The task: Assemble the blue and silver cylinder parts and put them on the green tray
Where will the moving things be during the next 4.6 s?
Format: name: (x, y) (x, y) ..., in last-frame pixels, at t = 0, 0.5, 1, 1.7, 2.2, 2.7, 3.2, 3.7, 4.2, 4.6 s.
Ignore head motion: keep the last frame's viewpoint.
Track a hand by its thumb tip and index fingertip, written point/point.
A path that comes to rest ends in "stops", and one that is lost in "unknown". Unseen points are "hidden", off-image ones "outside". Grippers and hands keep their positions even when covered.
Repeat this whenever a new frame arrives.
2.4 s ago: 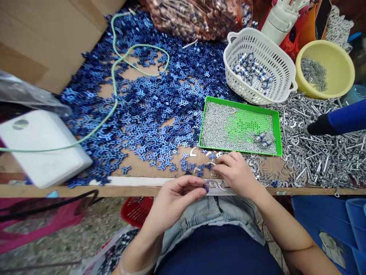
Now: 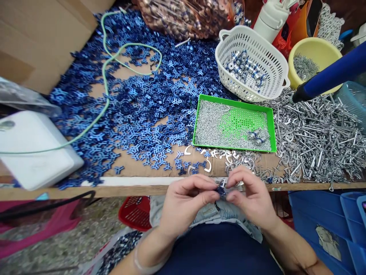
blue three-pronged connector: (221, 191) (220, 210) (201, 189) (210, 195) (214, 189) (188, 178) (193, 184) (208, 204) (166, 187) (153, 180)
curved silver hook: (223, 185) (220, 209) hidden hidden hidden hidden hidden hidden hidden hidden
curved silver hook: hidden hidden hidden hidden hidden (208, 178) (213, 177) (215, 196) (171, 179) (158, 173)
left hand: (220, 194)/(216, 190) (220, 215)/(227, 204) (202, 192)/(197, 190) (209, 199)/(206, 196) (215, 196)/(209, 190) (186, 182)/(182, 181) (192, 191)/(188, 186) (209, 215)/(205, 204) (163, 194)/(163, 186) (150, 186)/(151, 181)
right hand: (228, 194)/(227, 189) (220, 204)/(224, 207) (216, 187)/(217, 186) (222, 189)/(217, 183) (228, 204)/(223, 204) (216, 183)/(213, 181) (219, 178)/(217, 181) (215, 193)/(215, 195) (216, 170)/(202, 162) (213, 162)/(204, 156)

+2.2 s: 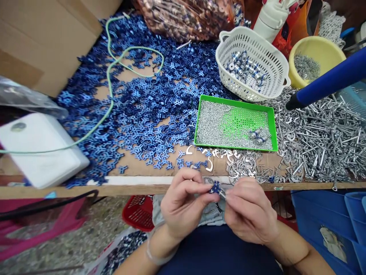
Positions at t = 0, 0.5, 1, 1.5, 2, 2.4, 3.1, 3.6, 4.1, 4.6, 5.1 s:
blue three-pronged connector: (216, 187) (190, 177) (195, 182) (210, 202) (169, 185) (157, 179) (151, 185) (150, 186) (165, 183) (190, 188) (198, 191)
curved silver hook: hidden (210, 177) (214, 176) (217, 194) (174, 177) (161, 171) (156, 178) (155, 179) (169, 176) hidden hidden
small blue connector cap: hidden hidden hidden hidden hidden hidden hidden hidden (179, 163) (193, 182) (202, 193)
left hand: (217, 195)/(211, 188) (189, 181)/(184, 179) (194, 189)/(191, 185) (211, 212)/(207, 202) (166, 192)/(166, 185) (153, 184)/(155, 180) (148, 190)/(149, 184) (147, 193)/(148, 186) (164, 192)/(162, 184) (192, 190)/(184, 188) (200, 198)/(193, 192)
right hand: (230, 202)/(225, 202) (218, 182)/(215, 181) (221, 177)/(219, 180) (217, 191)/(217, 193) (218, 170)/(204, 162) (215, 161)/(206, 156) (193, 162)/(189, 151) (186, 152)/(187, 152) (176, 164)/(178, 165) (192, 186)/(198, 184) (201, 194)/(207, 190)

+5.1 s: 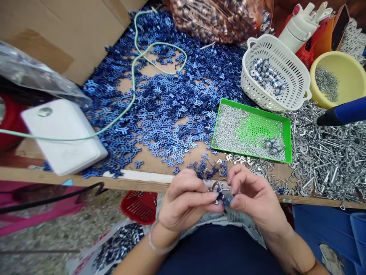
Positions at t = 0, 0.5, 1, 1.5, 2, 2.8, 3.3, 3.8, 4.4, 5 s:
blue three-pronged connector: (220, 197) (223, 203) (230, 196) (230, 203) (236, 204) (259, 140) (238, 127) (243, 130) (246, 133) (247, 160)
small blue connector cap: (227, 201) (225, 200) (232, 195) hidden hidden hidden hidden hidden hidden hidden
blue and silver cylinder: (269, 144) (269, 144) (269, 144) (269, 144) (269, 144) (269, 144) (269, 144) (269, 144) (273, 149) (253, 174)
left hand: (221, 205)/(216, 199) (225, 214)/(220, 205) (224, 203)/(216, 189) (234, 213)/(227, 197) (235, 210)/(246, 199) (269, 143)/(263, 144) (248, 130)/(237, 127) (251, 133)/(243, 130) (253, 134)/(248, 132) (251, 162)/(251, 159)
right hand: (227, 202)/(230, 198) (221, 206)/(223, 197) (232, 200)/(231, 192) (235, 211)/(231, 208) (243, 211)/(239, 208) (281, 171)/(280, 165) (287, 150)/(283, 147) (281, 149)/(275, 146) (284, 162)/(287, 145) (266, 193)/(276, 179)

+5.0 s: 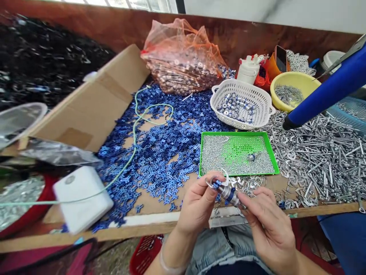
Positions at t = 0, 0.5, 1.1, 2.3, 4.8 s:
blue electric screwdriver: (335, 89) (335, 89) (329, 85) (295, 103) (285, 119)
blue three-pronged connector: (216, 184) (210, 210) (216, 184) (222, 176) hidden
blue and silver cylinder: (230, 195) (225, 217) (217, 193) hidden hidden
left hand: (216, 186)/(224, 181) (214, 214)/(220, 212) (218, 183)/(219, 191) (229, 176)/(227, 182) (174, 254)/(180, 254)
right hand: (248, 211)/(238, 195) (233, 225)/(226, 209) (304, 118)/(328, 91) (257, 125)/(271, 118) unknown

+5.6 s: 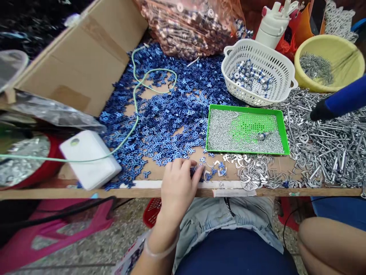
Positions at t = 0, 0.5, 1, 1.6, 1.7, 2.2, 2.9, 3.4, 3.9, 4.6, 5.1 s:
blue three-pronged connector: hidden (203, 166) (222, 184) (232, 199) (233, 200) (234, 192) (236, 214) (230, 202) (236, 212) (218, 202) (225, 189)
curved silver hook: hidden hidden hidden hidden hidden hidden hidden hidden (242, 208) (224, 197) (226, 181)
left hand: (200, 167)/(194, 167) (204, 166)/(200, 166) (219, 189)/(225, 190) (230, 201)/(224, 190) (231, 203)/(223, 191) (231, 202)/(234, 192) (236, 218)/(241, 211) (229, 203)/(228, 200) (237, 215)/(234, 208) (217, 204)/(219, 197) (223, 192)/(220, 185)

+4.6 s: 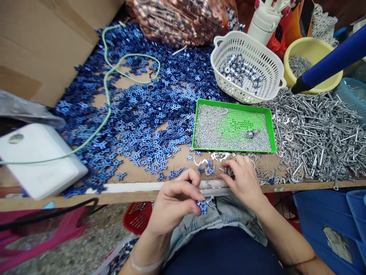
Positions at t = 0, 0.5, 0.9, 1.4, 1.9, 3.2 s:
blue three-pronged connector: (203, 206) (210, 192) (206, 191) (163, 177) (180, 185) (154, 178)
curved silver hook: (209, 201) (212, 183) (208, 182) (165, 169) (182, 177) hidden
left hand: (202, 209)/(203, 201) (209, 194)/(205, 188) (204, 195)/(200, 190) (163, 182)/(156, 180) (180, 188)/(173, 185) (156, 179)/(150, 177)
right hand: (222, 172)/(223, 168) (223, 205)/(219, 202) (221, 209)/(216, 197) (208, 166)/(208, 162) (217, 168)/(216, 168) (189, 160)/(189, 159)

